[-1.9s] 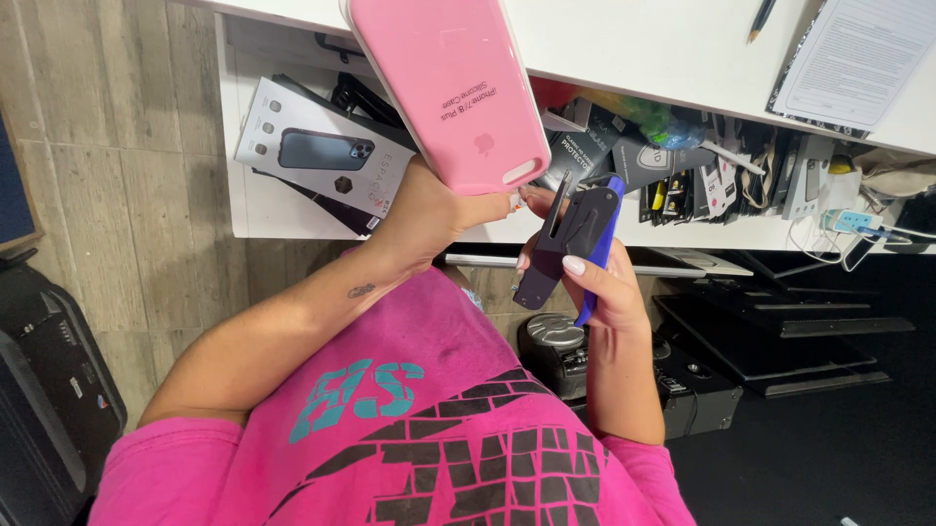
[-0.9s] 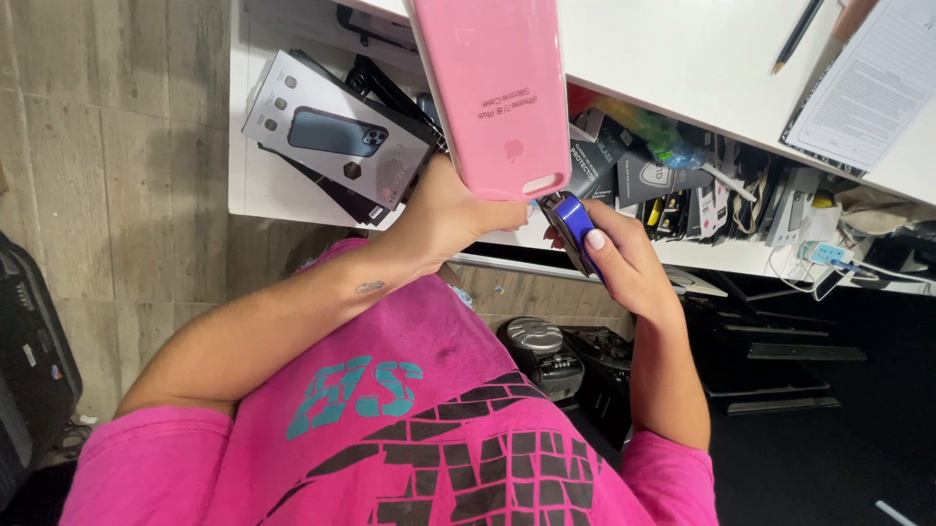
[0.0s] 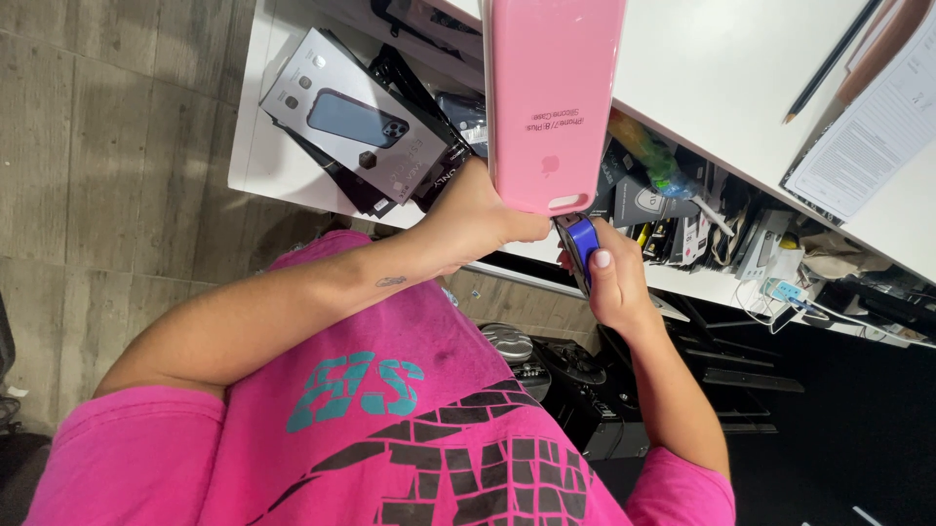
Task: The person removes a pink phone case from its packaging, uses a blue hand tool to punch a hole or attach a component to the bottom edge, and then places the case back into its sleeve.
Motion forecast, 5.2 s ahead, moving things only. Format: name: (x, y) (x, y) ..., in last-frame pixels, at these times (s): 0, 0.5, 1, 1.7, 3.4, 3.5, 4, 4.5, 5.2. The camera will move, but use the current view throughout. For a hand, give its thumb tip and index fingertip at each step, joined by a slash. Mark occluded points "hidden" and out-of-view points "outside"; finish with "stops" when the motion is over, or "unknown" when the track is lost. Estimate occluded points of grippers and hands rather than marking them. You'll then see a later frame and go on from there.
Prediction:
pink phone case in white-backed packaging: (551, 96) (543, 80) (533, 72) (547, 100) (535, 396) (537, 398) (551, 425) (549, 435) (544, 435)
blue and black plier stapler: (581, 248) (574, 244) (607, 254) (606, 265) hidden (759, 97) stops
left hand: (543, 224)/(535, 199) (541, 216)/(534, 184) (550, 216)/(550, 178) (559, 251)/(563, 198) (599, 292)/(623, 318) (607, 299)/(624, 322) (622, 332)/(632, 351) (622, 342)/(631, 365) (614, 395)/(636, 384)
right hand: (605, 250)/(564, 253) (600, 243)/(554, 246) (619, 250)/(586, 244) (619, 271)/(594, 278) unknown

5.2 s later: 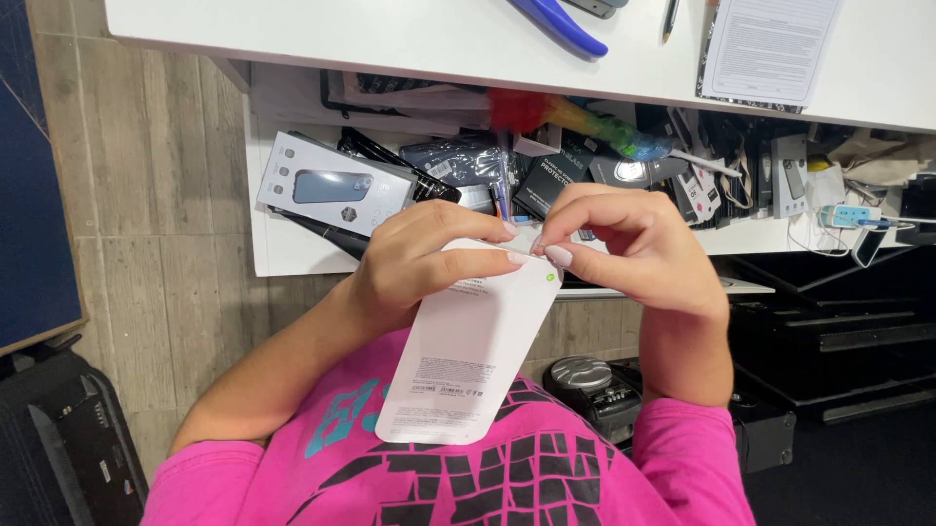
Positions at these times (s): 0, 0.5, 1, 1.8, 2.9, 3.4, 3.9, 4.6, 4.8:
pink phone case in white-backed packaging: (468, 339) (466, 353) (475, 362) (484, 375) (484, 371) (482, 371) (480, 367) (486, 371) (487, 373)
left hand: (502, 277)/(517, 262) (434, 282)/(494, 204) (521, 264)/(531, 244) (531, 278)/(542, 277) (533, 275)/(546, 272) (532, 271)/(548, 272) (535, 265)/(544, 267) (538, 268)/(545, 273) (538, 268)/(546, 274)
right hand: (551, 251)/(543, 251) (530, 259)/(523, 260) (546, 268)/(540, 265) (559, 277)/(560, 276) (553, 282)/(554, 281) (561, 270)/(560, 274) (557, 267)/(561, 270) (553, 275)/(564, 275) (556, 279)/(565, 277)

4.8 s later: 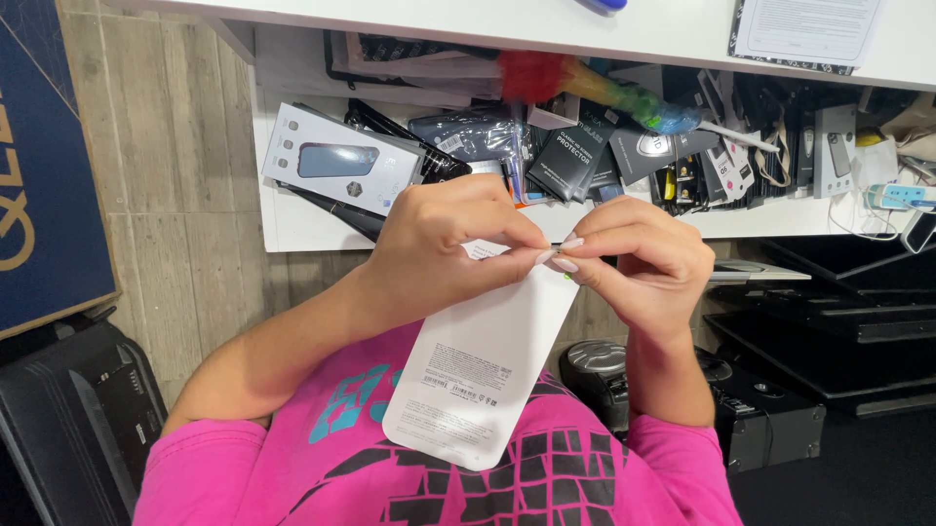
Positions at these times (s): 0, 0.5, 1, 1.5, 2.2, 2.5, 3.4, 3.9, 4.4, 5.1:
pink phone case in white-backed packaging: (480, 351) (485, 357) (489, 362) (489, 366) (494, 367) (493, 363) (489, 365) (489, 368) (486, 360) (485, 360)
left hand: (536, 241)/(544, 246) (545, 251)/(551, 255) (553, 258)/(553, 265) (554, 263)/(550, 273) (556, 263)/(551, 275) (553, 259)/(549, 272) (553, 258)/(560, 261) (553, 259)/(555, 269) (551, 255)/(551, 262) (551, 254)/(553, 256)
right hand: (557, 253)/(567, 251) (565, 270)/(577, 260) (562, 277)/(571, 262) (558, 272)/(569, 264) (566, 271)/(574, 264) (566, 264)/(576, 262) (569, 266)/(578, 262) (565, 266)/(574, 263) (565, 262)/(574, 257) (561, 271)/(587, 255)

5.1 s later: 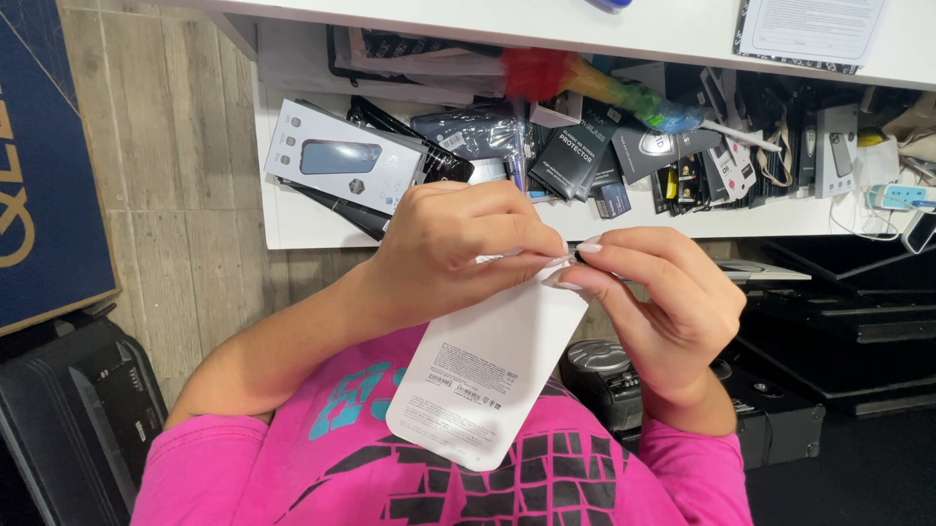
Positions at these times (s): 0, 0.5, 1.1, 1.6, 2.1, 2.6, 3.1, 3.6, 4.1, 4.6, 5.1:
pink phone case in white-backed packaging: (488, 357) (488, 355) (487, 357) (488, 358) (488, 357) (492, 357) (497, 358) (504, 318) (510, 298) (506, 309) (495, 316)
left hand: (555, 250)/(557, 252) (554, 250)/(559, 252) (558, 254)/(556, 256) (561, 256)/(557, 257) (563, 255)/(554, 256) (564, 258)/(556, 258) (566, 261)/(568, 262) (554, 225)/(547, 224) (567, 227)/(549, 221) (562, 236)/(548, 228) (539, 233)/(531, 227)
right hand: (565, 267)/(591, 252) (577, 269)/(581, 259) (576, 265)/(578, 261) (578, 267)/(580, 265) (572, 264)/(576, 260) (568, 271)/(575, 264) (579, 288)/(588, 270) (550, 269)/(543, 221) (552, 265)/(550, 219) (543, 276)/(541, 234) (528, 279)/(518, 239)

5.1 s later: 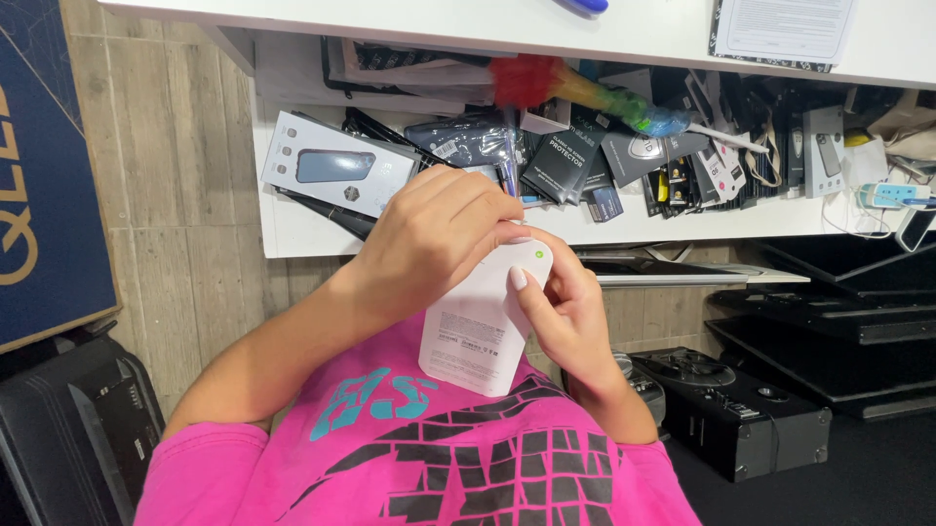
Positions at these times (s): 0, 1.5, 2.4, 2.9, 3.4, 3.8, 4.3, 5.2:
left hand: (524, 223)/(516, 219) (518, 226)/(511, 235) (518, 247)/(525, 235) (520, 228)/(532, 227) (522, 231)/(533, 228) (519, 230)/(529, 228) (527, 224)/(539, 231) (537, 228)/(542, 241)
right hand: (517, 272)/(506, 235) (519, 278)/(512, 241) (534, 275)/(524, 235) (522, 251)/(542, 231) (542, 238)/(546, 231) (547, 239)/(548, 235) (548, 242)/(551, 235) (558, 235)/(561, 228)

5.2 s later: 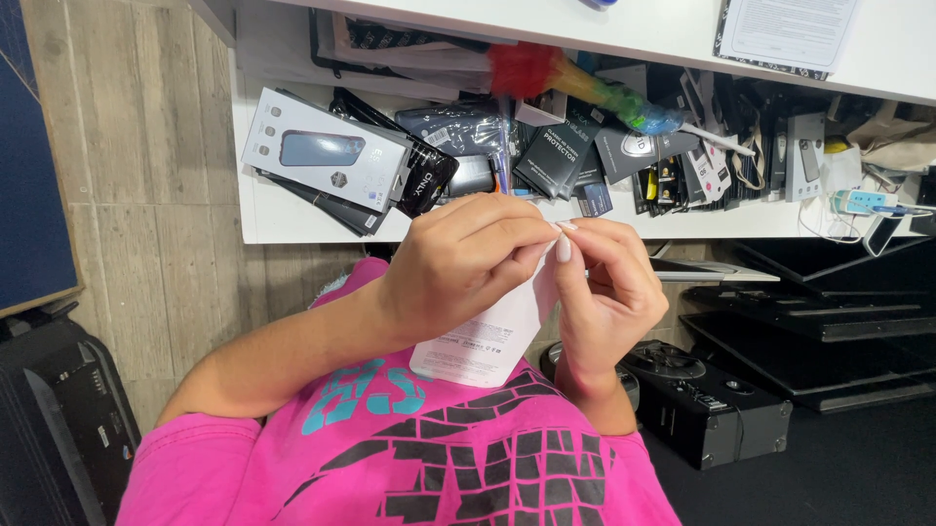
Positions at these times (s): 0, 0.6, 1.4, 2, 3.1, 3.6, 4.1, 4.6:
pink phone case in white-backed packaging: (490, 308) (491, 306) (498, 315) (507, 317) (518, 324) (517, 313) (517, 324) (520, 334)
left hand: (545, 232)/(549, 245) (547, 232)/(554, 236) (551, 240)/(556, 244) (552, 251)/(557, 239) (551, 269)/(563, 248) (545, 258)/(560, 239) (545, 265)/(556, 252) (553, 272)/(555, 262)
right hand: (560, 237)/(564, 229) (560, 239)/(567, 232) (575, 251)/(580, 242) (569, 252)/(577, 247) (565, 259)/(571, 265) (566, 265)/(569, 259) (559, 269)/(564, 263) (556, 270)/(560, 275)

